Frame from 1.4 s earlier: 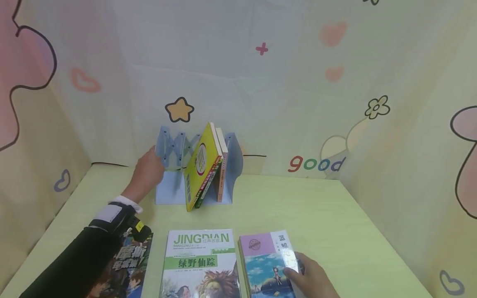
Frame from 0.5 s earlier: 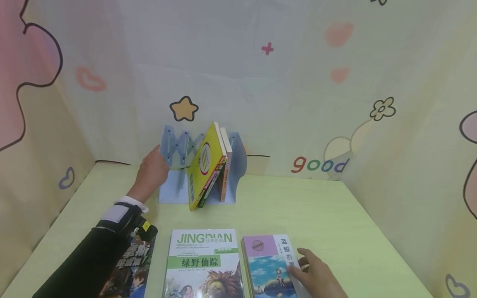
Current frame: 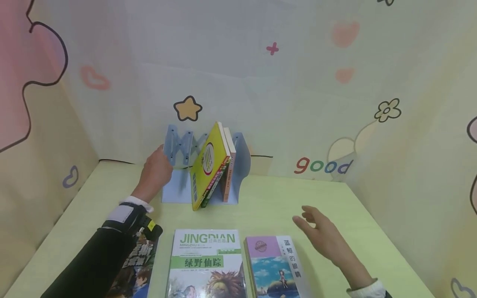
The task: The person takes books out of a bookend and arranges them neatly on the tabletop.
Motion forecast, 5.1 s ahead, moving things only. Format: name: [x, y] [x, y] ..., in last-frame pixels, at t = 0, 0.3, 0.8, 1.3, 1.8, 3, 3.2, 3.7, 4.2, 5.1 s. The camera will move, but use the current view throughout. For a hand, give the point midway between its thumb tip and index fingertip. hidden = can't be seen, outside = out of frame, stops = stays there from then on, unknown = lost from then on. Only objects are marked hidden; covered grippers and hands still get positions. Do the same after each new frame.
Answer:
peach illustrated paperback book: [230, 166] [230, 166] [230, 166] [230, 166] [228, 166] [232, 168] [234, 170] [243, 179] [249, 193] [266, 202]
right hand: [296, 207] [293, 176] [267, 132] [241, 129] [232, 138] [238, 151] [246, 160] [260, 174] [263, 186] [283, 197]

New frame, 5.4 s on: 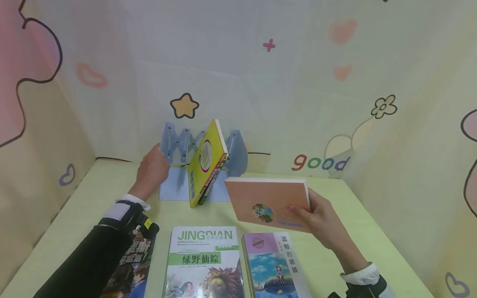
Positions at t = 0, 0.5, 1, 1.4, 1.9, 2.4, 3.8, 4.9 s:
peach illustrated paperback book: [268, 204] [268, 209] [264, 213] [264, 214] [264, 219] [258, 227] [236, 228] [231, 221]
left hand: [172, 151] [172, 151] [172, 150] [172, 148] [172, 148] [177, 150] [247, 243] [236, 226]
right hand: [287, 198] [289, 201] [287, 205] [287, 205] [285, 204] [277, 204] [261, 207] [265, 198]

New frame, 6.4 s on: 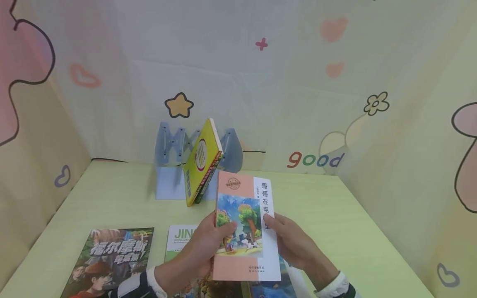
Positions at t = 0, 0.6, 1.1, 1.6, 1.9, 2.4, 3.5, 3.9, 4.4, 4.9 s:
peach illustrated paperback book: [246, 227] [252, 236] [259, 238] [277, 236] [288, 237] [295, 246] [277, 259] [273, 260] [271, 262] [269, 263]
left hand: [239, 208] [244, 218] [233, 217] [201, 187] [170, 158] [157, 139] [168, 150] [169, 152] stops
right hand: [259, 208] [258, 218] [267, 216] [287, 212] [297, 213] [302, 222] [287, 238] [286, 241] [285, 250] [287, 246]

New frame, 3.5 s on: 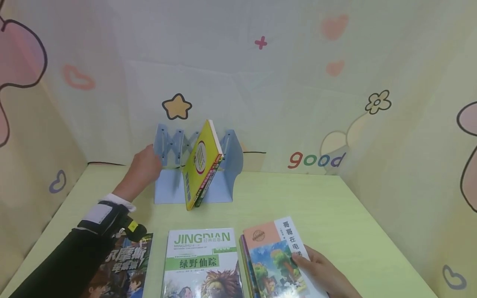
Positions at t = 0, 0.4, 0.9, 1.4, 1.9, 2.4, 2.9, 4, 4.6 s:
peach illustrated paperback book: [280, 264] [276, 265] [274, 267] [272, 268] [272, 276] stops
right hand: [290, 241] [288, 244] [288, 253] [290, 249] [295, 190] [275, 141] [247, 129] [217, 131] [215, 148]

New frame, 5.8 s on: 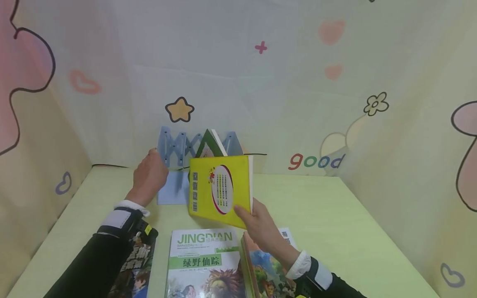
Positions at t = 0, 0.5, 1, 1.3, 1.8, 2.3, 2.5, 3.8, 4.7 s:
yellow English workbook: [221, 190] [240, 194] [262, 209] [265, 217] [257, 224] [251, 228] [249, 228] [238, 214] [203, 195]
left hand: [168, 161] [168, 160] [168, 159] [168, 153] [226, 192] [258, 241] [258, 245] [239, 212] [199, 189]
right hand: [235, 196] [258, 201] [285, 212] [290, 216] [286, 219] [282, 223] [279, 221] [270, 194] [281, 169]

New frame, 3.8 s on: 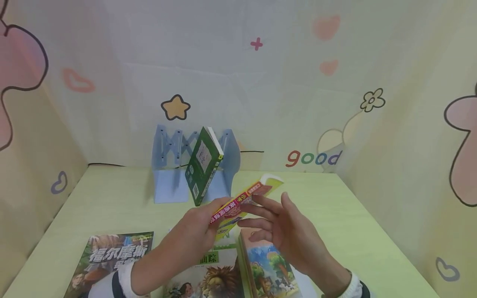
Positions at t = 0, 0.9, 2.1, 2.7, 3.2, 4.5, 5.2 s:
yellow English workbook: [235, 211] [200, 193] [195, 248] [199, 264] [201, 268] stops
left hand: [235, 209] [195, 187] [184, 226] [187, 245] [186, 252] [186, 263] [187, 263]
right hand: [266, 191] [277, 166] [247, 146] [241, 144] [237, 148] stops

